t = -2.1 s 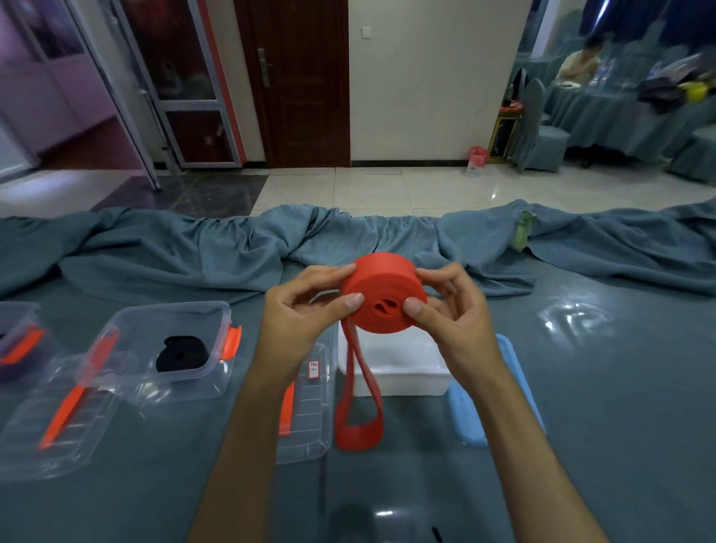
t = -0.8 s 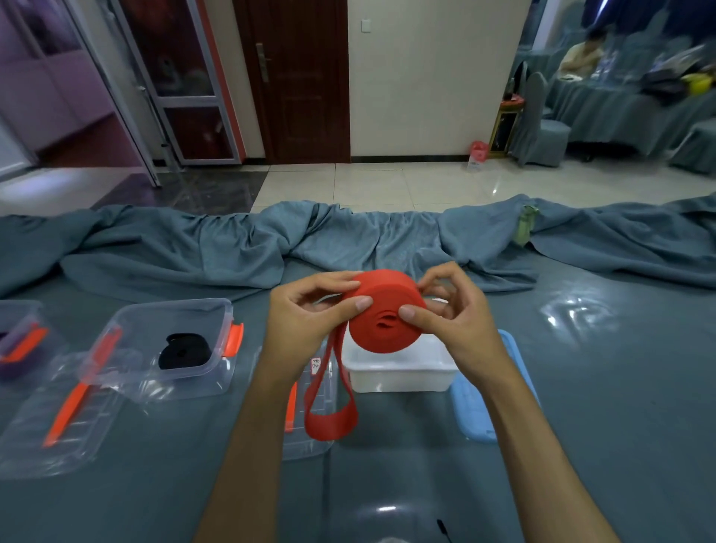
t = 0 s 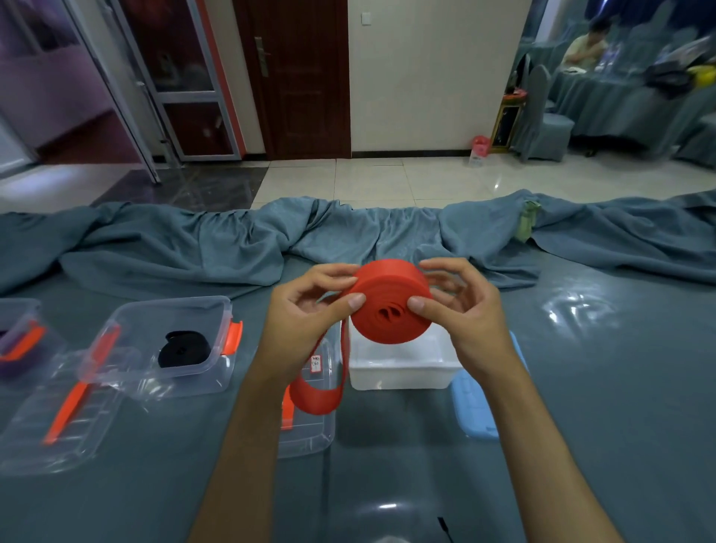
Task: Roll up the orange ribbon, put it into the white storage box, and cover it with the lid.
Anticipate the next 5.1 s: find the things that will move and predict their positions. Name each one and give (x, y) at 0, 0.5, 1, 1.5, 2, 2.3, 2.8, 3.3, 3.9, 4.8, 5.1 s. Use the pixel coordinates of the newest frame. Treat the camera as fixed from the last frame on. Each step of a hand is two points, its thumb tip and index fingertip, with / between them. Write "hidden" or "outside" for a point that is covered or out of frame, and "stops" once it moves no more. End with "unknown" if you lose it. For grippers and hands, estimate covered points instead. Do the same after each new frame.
orange ribbon roll: (389, 302) (380, 295) (384, 308) (401, 303) (376, 317) (390, 325) (399, 320) (406, 312) (401, 341) stops
blue lid with orange handle: (481, 392) (481, 392) (481, 392) (481, 392) (481, 392) (481, 392) (481, 392) (481, 392) (481, 392) (487, 332) (503, 347)
left hand: (359, 302)/(355, 283) (351, 293)/(347, 266) (366, 285)/(358, 269) (373, 298)/(369, 276) (359, 295)/(351, 288) (362, 304)/(347, 305) (368, 324)/(359, 316) (389, 312)/(377, 303) (389, 339)/(383, 334) (367, 371)/(354, 349) (367, 389)/(346, 350)
right hand: (408, 299)/(422, 267) (397, 300)/(413, 269) (399, 308)/(425, 286) (407, 291)/(427, 265) (389, 307)/(405, 288) (397, 312)/(404, 284) (408, 312)/(418, 299) (416, 309)/(423, 306) (412, 340)/(412, 347) (489, 369)/(499, 371) (523, 386)/(519, 392)

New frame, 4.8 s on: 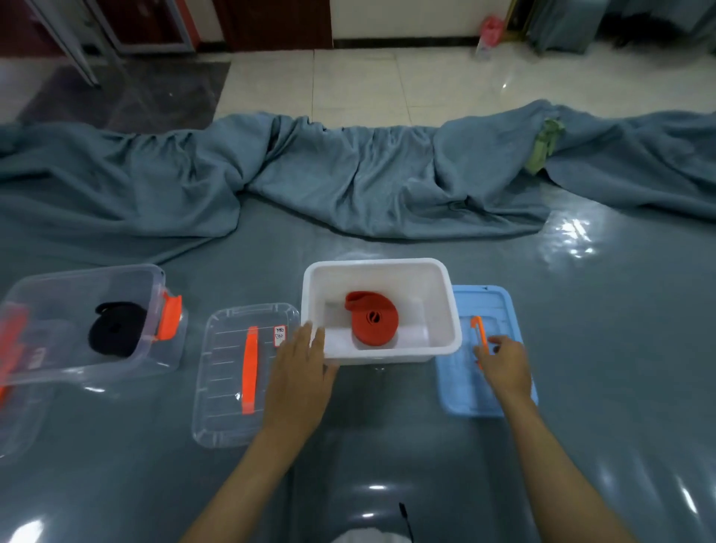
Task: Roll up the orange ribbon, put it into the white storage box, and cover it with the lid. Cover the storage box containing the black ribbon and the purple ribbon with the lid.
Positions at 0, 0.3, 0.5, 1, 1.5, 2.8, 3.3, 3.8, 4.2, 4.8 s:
blue lid with orange handle: (483, 349) (501, 345) (515, 308) (384, 301) (378, 310) (396, 297) stops
clear lid with orange handle: (246, 373) (246, 373) (246, 373) (246, 373) (246, 373) (246, 373) (250, 372) (248, 385) (158, 334) (82, 321)
left hand: (332, 363)/(318, 333) (333, 385)/(306, 340) (331, 381)/(309, 339) (318, 321)/(302, 296) (319, 340)/(300, 309) outside/(151, 494) (34, 437)/(35, 388) (42, 430)/(19, 374) (20, 430)/(12, 378) outside
right hand: (479, 346)/(489, 345) (515, 364)/(510, 370) (538, 326)/(528, 325) (397, 293)/(394, 289) (442, 296)/(441, 275) (285, 470)/(277, 450) (227, 397)/(244, 380) (232, 404)/(234, 408) (143, 363)/(152, 345) (121, 322)/(108, 299)

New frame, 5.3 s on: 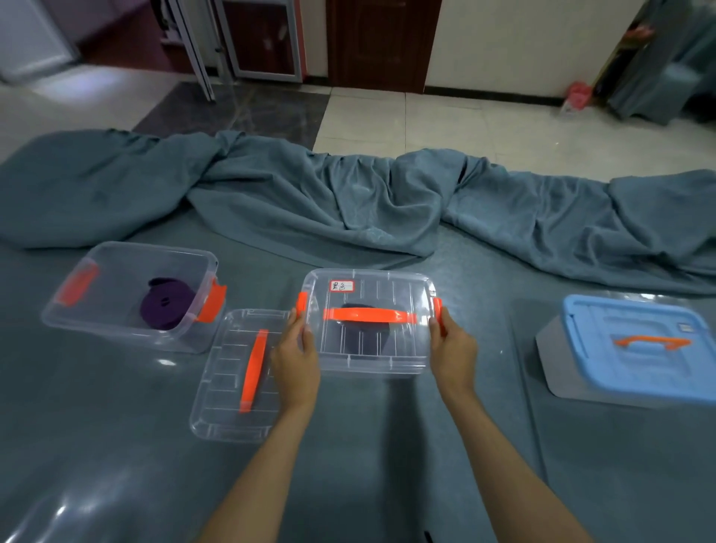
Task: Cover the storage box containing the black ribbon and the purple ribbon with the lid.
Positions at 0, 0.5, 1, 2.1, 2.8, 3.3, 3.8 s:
clear lid with orange handle: (248, 372) (248, 372) (248, 372) (246, 419) (156, 292) (167, 292) (151, 288)
left hand: (306, 331)/(304, 311) (282, 422)/(293, 413) (199, 456)/(206, 425) (85, 377)/(91, 322) (74, 303)/(74, 277) (72, 298)/(62, 287) (56, 295)/(61, 275)
right hand: (435, 320)/(440, 300) (428, 417)/(423, 400) (317, 429)/(320, 426) (213, 435)/(224, 426) (147, 303)/(146, 284) (186, 294)/(219, 294) (186, 286)/(197, 263)

